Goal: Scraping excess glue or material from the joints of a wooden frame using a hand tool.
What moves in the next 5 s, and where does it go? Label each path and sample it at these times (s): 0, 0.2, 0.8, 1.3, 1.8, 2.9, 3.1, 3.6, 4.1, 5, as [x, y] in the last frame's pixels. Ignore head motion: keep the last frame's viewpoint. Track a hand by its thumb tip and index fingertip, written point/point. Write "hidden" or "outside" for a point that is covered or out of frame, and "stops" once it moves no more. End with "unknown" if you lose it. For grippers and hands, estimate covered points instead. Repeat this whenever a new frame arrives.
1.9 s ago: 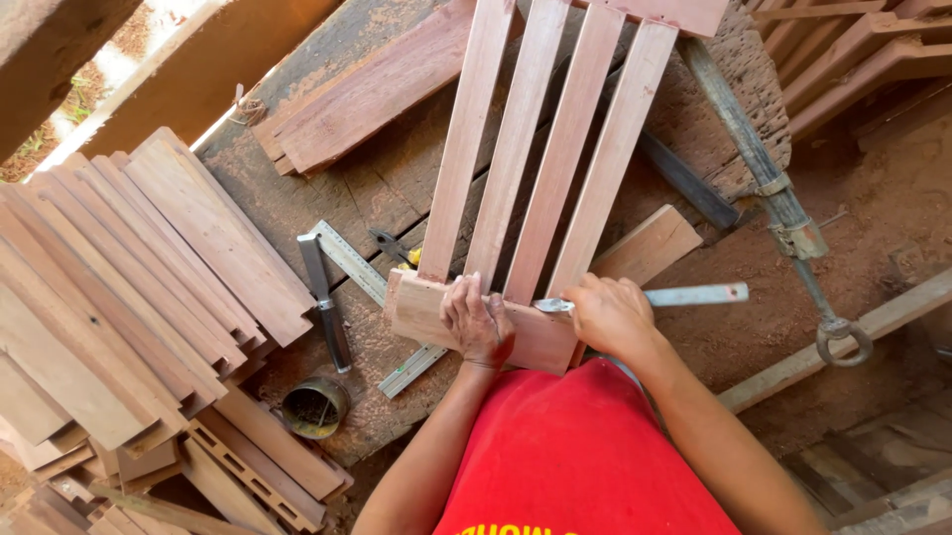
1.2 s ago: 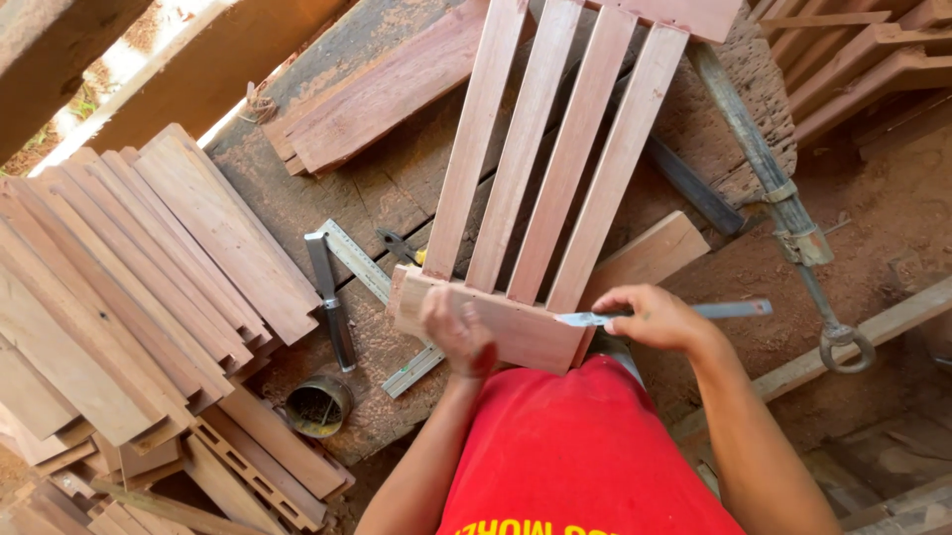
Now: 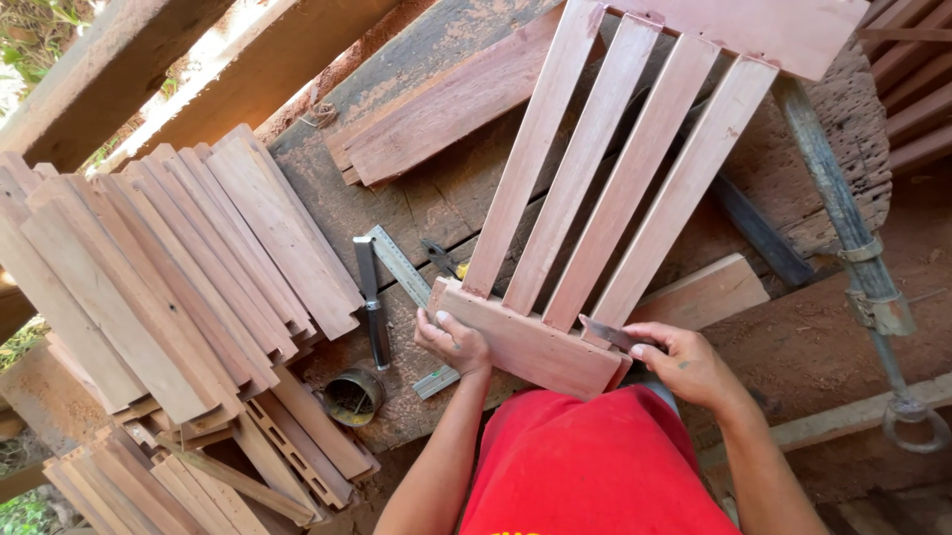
slatted wooden frame: [616, 186] [619, 184] [617, 173] [606, 188] [615, 176] [610, 168] [606, 171] stops
long metal scraping blade: [672, 360] [636, 343] [587, 304] [678, 293] [753, 216] outside [792, 15] [799, 13] [792, 28] [778, 23]
left hand: [443, 314]/[423, 307] [446, 312]/[426, 306] [460, 306]/[438, 300] [465, 303]/[442, 299] [464, 292]/[443, 288] [468, 287]/[444, 284] [469, 288]/[445, 285] stops
right hand: [641, 354]/[625, 334] [592, 333]/[576, 313] [531, 301]/[523, 283] [647, 277]/[634, 252] [722, 208]/[727, 171] outside outside outside [742, 16]/outside [731, 7]/outside

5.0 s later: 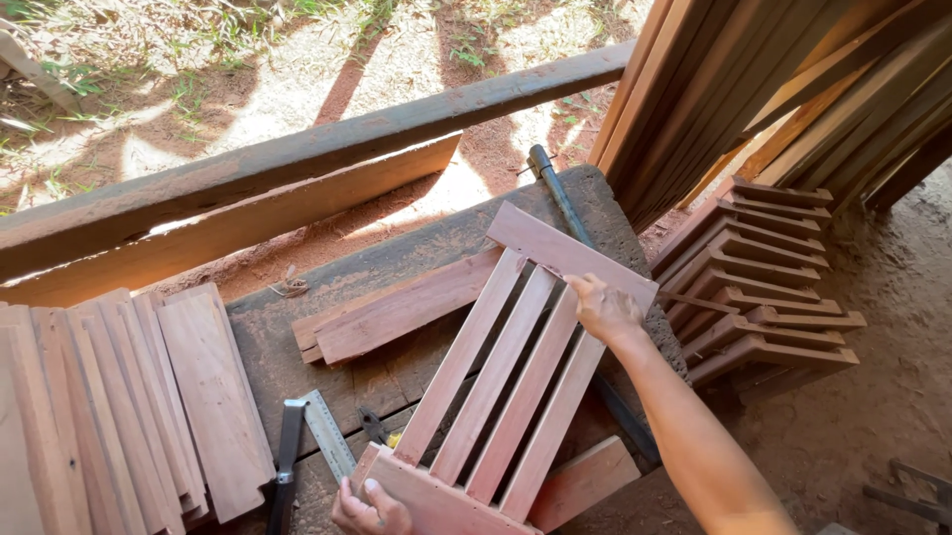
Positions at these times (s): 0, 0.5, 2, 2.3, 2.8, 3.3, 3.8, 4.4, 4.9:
long metal scraping blade: [613, 305] [585, 298] [602, 276] [577, 286] [576, 287] [619, 301] [606, 322] [598, 326] [581, 317]
right hand: [587, 291]/[568, 277] [566, 281]/[555, 264] [556, 265]/[551, 258] [549, 268]/[538, 255] [546, 275]/[531, 260] [579, 273]/[567, 262] [578, 301]/[564, 285] [577, 305]/[576, 282] [564, 302]/[564, 279]

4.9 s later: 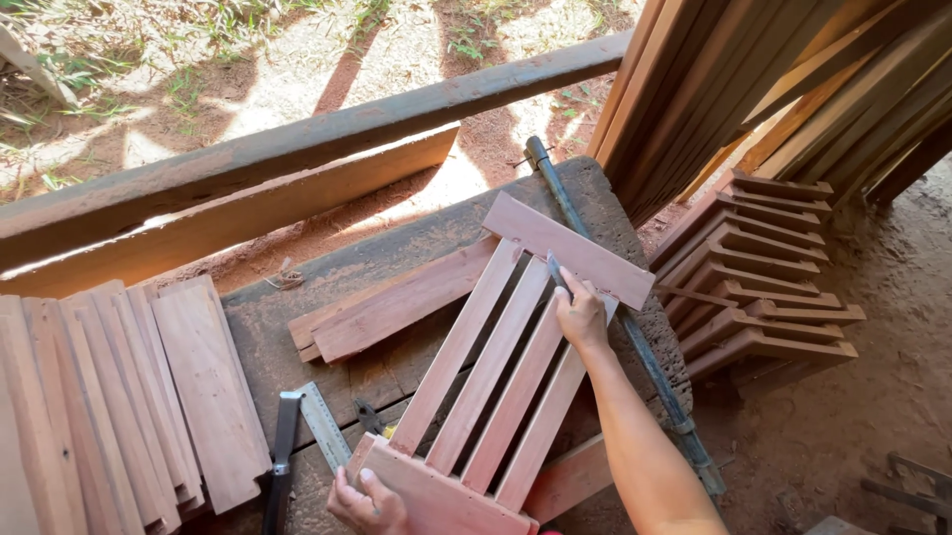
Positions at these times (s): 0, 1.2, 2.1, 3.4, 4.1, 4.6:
long metal scraping blade: [580, 309] [619, 295] [616, 298] [613, 305] [621, 319] [609, 317]
right hand: [563, 294]/[563, 270] [590, 271]/[577, 256] [584, 282]/[565, 272] [585, 284]/[569, 270] [588, 293]/[567, 281] [582, 295]/[564, 283]

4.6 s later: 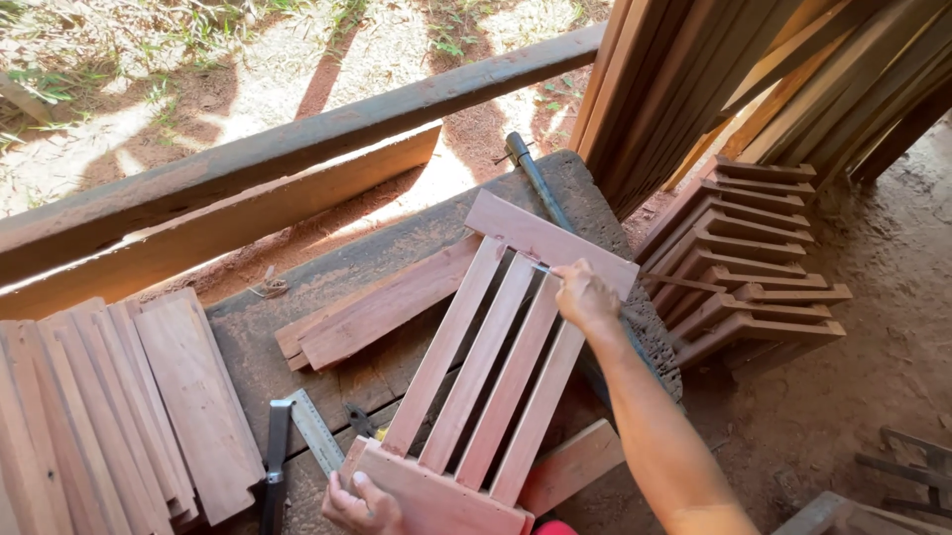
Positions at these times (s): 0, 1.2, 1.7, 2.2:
long metal scraping blade: [598, 300] [592, 275] [605, 294] [612, 297]
right hand: [569, 280]/[551, 268] [556, 259]/[542, 252] [562, 274]/[547, 272] [570, 279]/[554, 273]

